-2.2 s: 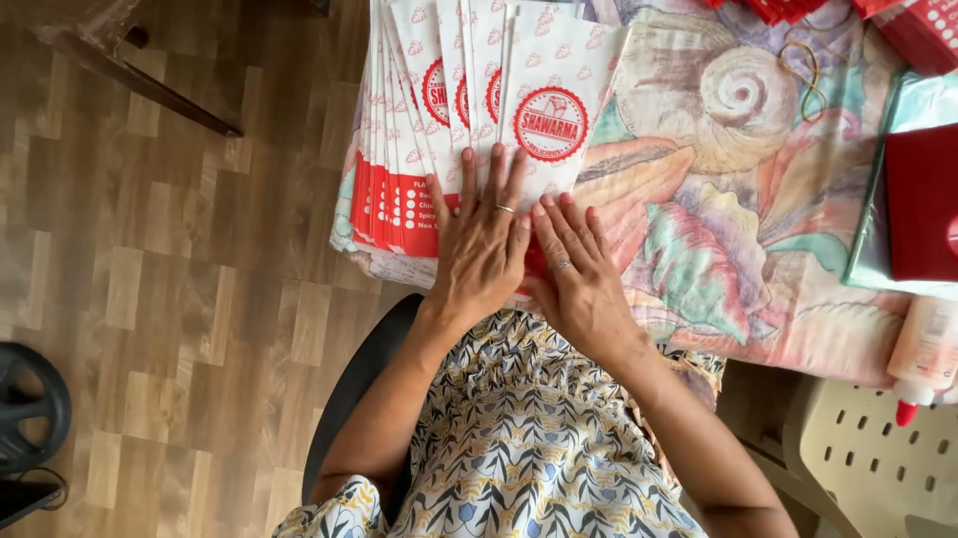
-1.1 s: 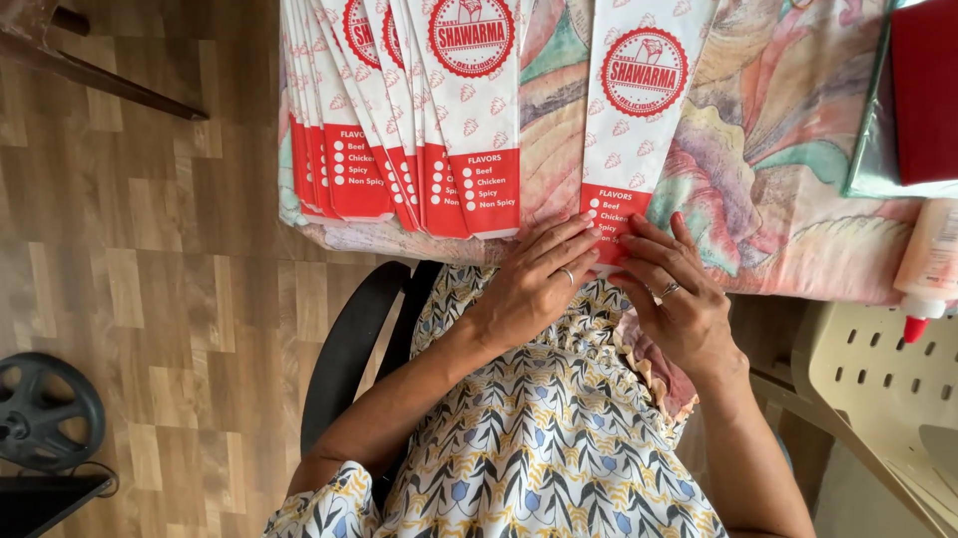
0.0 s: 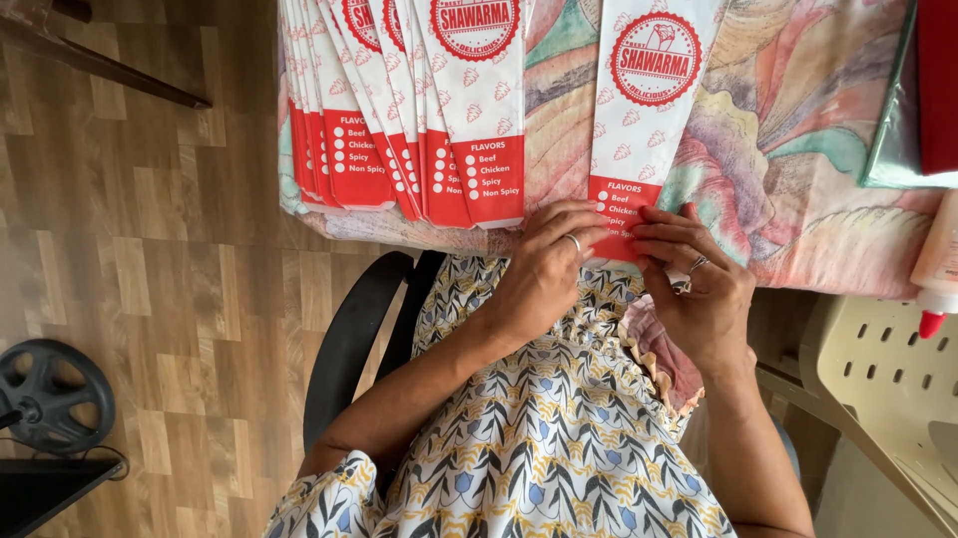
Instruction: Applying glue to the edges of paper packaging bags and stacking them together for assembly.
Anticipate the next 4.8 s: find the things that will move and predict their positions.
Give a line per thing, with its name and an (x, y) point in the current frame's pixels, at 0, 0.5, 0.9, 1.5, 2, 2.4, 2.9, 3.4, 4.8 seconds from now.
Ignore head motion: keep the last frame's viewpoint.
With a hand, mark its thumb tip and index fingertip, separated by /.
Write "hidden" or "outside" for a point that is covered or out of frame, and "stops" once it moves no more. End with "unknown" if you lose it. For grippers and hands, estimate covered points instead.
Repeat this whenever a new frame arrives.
red and white shawarma paper bag: (644, 102) (695, 102) (774, 109) (775, 111) (775, 111) (775, 111) (788, 118) (842, 123) (823, 119)
red and white shawarma paper bag: (481, 69) (482, 66) (636, 93) (656, 99) (662, 103) (664, 104) (686, 109) (738, 112) (739, 113)
red and white shawarma paper bag: hidden hidden (479, 65) (479, 65) (479, 65) (479, 65) (479, 65) (479, 65) (637, 85)
left hand: (588, 247)/(604, 238) (535, 200)/(541, 143) (675, 256)/(682, 191) (617, 273)/(625, 255) (627, 256)/(624, 247) (617, 251)/(631, 238) (626, 252)/(655, 224) (683, 265)/(711, 227) (596, 149)/(600, 104)
right hand: (635, 251)/(633, 251) (653, 256)/(653, 221) (737, 256)/(741, 222) (641, 267)/(647, 255) (644, 256)/(652, 257) (644, 247)/(651, 245) (731, 251)/(752, 220) (783, 263)/(805, 230) (617, 276)/(648, 218)

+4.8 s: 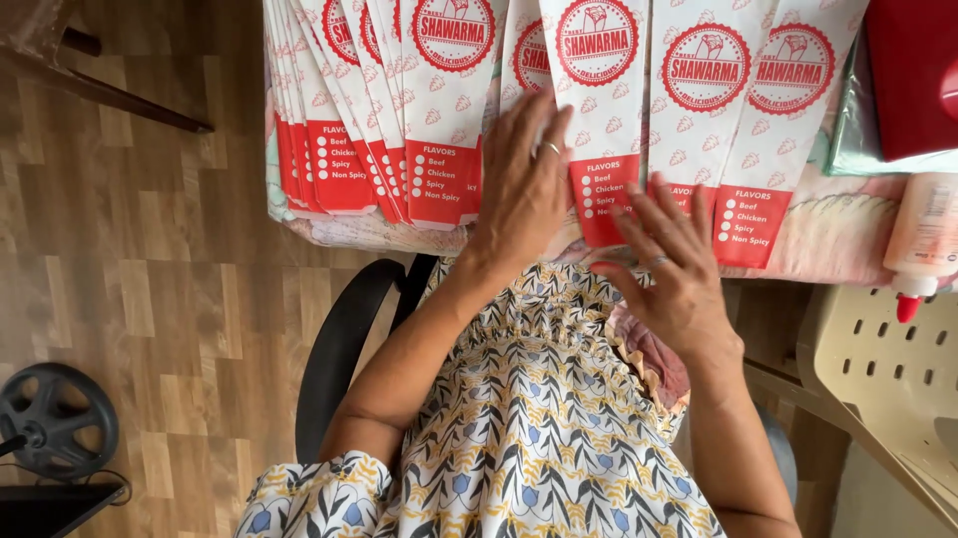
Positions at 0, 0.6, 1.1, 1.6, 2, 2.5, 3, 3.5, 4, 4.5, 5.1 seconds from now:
red and white shawarma paper bag: (600, 84) (725, 122) (660, 109) (610, 100) (620, 96) (637, 99) (648, 94) (646, 97) (645, 102) (638, 102) (635, 107)
red and white shawarma paper bag: (524, 82) (551, 99) (545, 103) (530, 96) stops
left hand: (567, 146)/(566, 102) (548, 98)/(547, 31) (552, 98)/(535, 28) (571, 126)/(555, 95) (616, 241)/(621, 213) (583, 227)/(611, 203) (594, 190)/(596, 159) (606, 177)/(607, 155) (626, 232)/(632, 193) (613, 237)/(623, 216) (600, 261)/(602, 251)
right hand: (590, 267)/(613, 207) (880, 313)/(815, 216) unknown

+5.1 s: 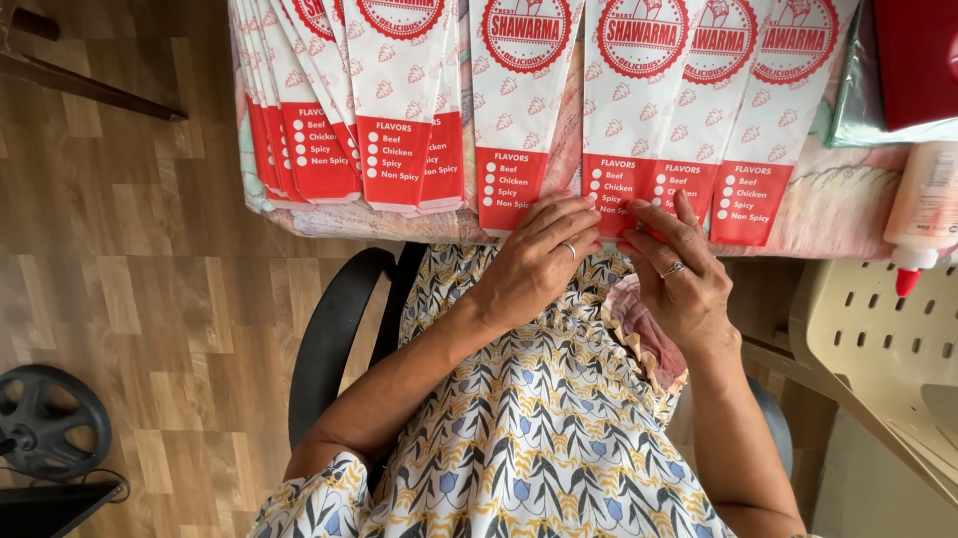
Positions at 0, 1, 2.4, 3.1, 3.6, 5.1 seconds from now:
red and white shawarma paper bag: (519, 75) (519, 75) (559, 82) stops
left hand: (597, 246)/(599, 237) (544, 219)/(566, 204) (540, 248)/(531, 225) (541, 239)/(539, 221) (521, 218)/(539, 210) (427, 111)/(405, 103)
right hand: (620, 241)/(624, 236) (635, 230)/(627, 218) (621, 238)/(600, 220) (557, 237)/(562, 232) (560, 228)/(560, 227) (558, 240)/(550, 226)

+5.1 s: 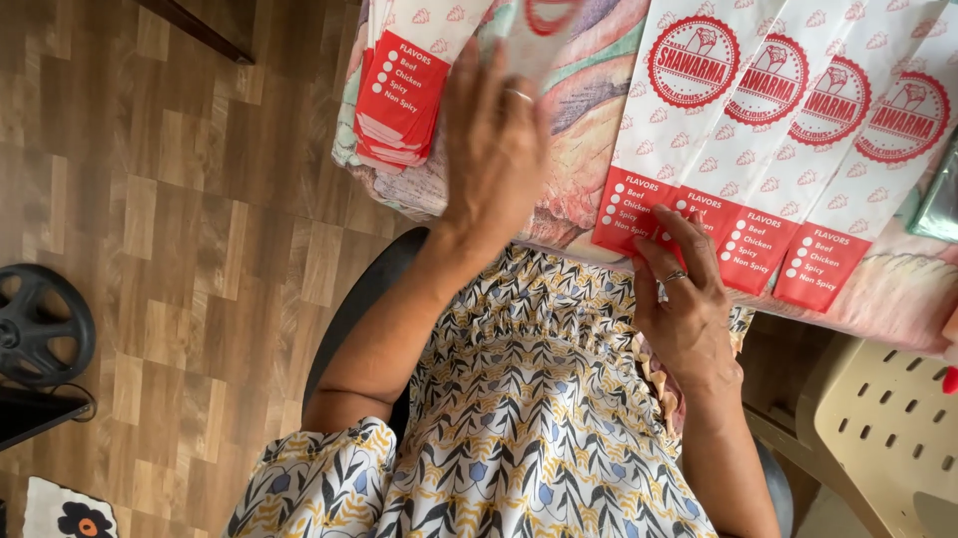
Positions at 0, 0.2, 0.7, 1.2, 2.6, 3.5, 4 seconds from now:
red and white shawarma paper bag: (531, 52) (576, 77) (597, 90) stops
red and white shawarma paper bag: (430, 27) (430, 27) (430, 27) (430, 27) (430, 27) (425, 11) (532, 63)
left hand: (546, 104)/(525, 91) (585, 163)/(593, 134) (600, 189)/(611, 142) (558, 244)/(551, 229) (531, 211)/(551, 204) (418, 70)/(421, 55) (514, 185)/(529, 158)
right hand: (642, 256)/(636, 240) (639, 254)/(638, 234) (643, 252)/(636, 229) (562, 237)/(572, 227) (577, 225)/(576, 220) (577, 228)/(562, 211) (577, 232)/(558, 203)

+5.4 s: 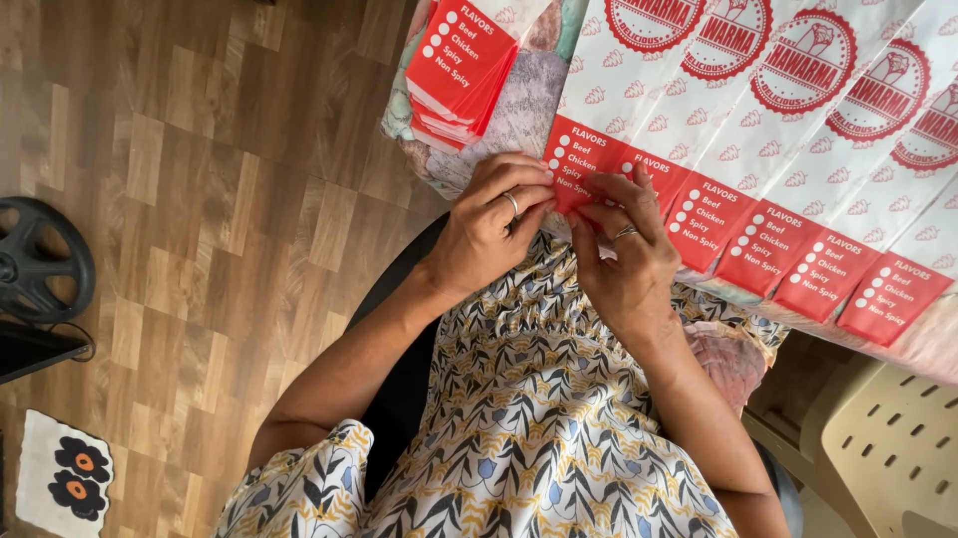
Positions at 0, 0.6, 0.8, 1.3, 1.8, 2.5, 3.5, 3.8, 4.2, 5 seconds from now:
red and white shawarma paper bag: (486, 15) (486, 15) (486, 15) outside (529, 15) (535, 34) (534, 46) (538, 46) (589, 43) (595, 38)
left hand: (559, 197)/(555, 197) (518, 132)/(526, 119) (515, 95)/outside (489, 73)/(468, 46) (540, 126)/(516, 96) (489, 178)/(491, 162) (486, 169)/(482, 164) (474, 164)/(483, 161) (500, 175)/(526, 169) (873, 322)/(892, 323)
right hand: (574, 207)/(581, 209) (581, 212)/(579, 201) (581, 217)/(579, 202) (584, 216)/(580, 203) (586, 216)/(572, 195) (562, 208)/(544, 183) (503, 179)/(509, 177) (510, 180)/(513, 179) (558, 197)/(554, 167) outside

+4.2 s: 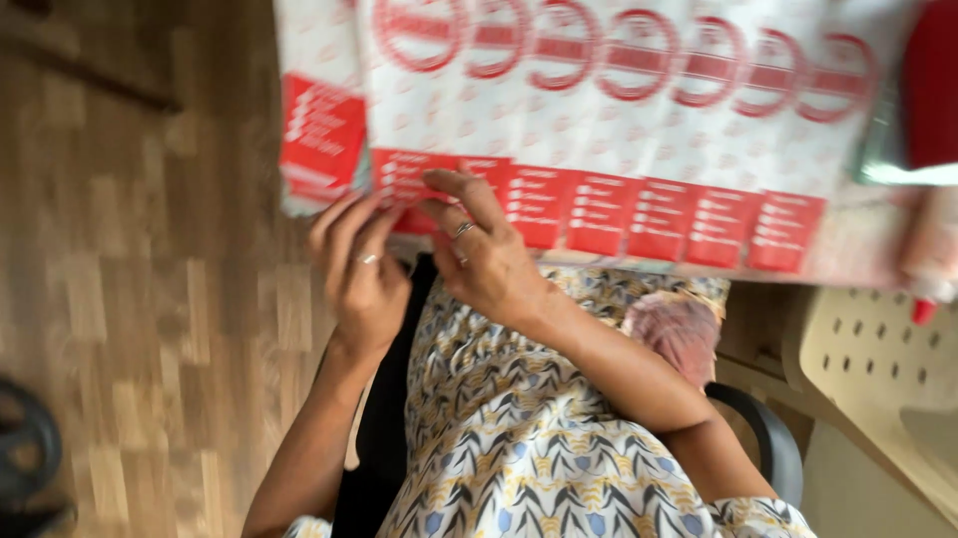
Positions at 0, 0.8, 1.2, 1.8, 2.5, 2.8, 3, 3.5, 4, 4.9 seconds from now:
glue bottle with red tip: (934, 247) outside outside (907, 285) (919, 289) (930, 296) (895, 287) (947, 303) (864, 275) (833, 272)
left hand: (376, 224)/(398, 211) (768, 239)/(783, 234) (757, 253)/(756, 243) (736, 247)/(767, 232) (771, 235)/(766, 233) (763, 230)/(760, 230) (755, 228)/(767, 227) (736, 213)/(759, 205) (692, 257)/(701, 227) (692, 223)/(693, 233)
right hand: (440, 226)/(423, 201) (957, 251)/outside (905, 300)/(945, 307) (856, 300)/(914, 294) (868, 299)/(903, 318) (881, 304)/(931, 316) (853, 300)/(886, 313) (915, 306)/(928, 301) (825, 290)/(855, 295) (797, 284)/(831, 283)

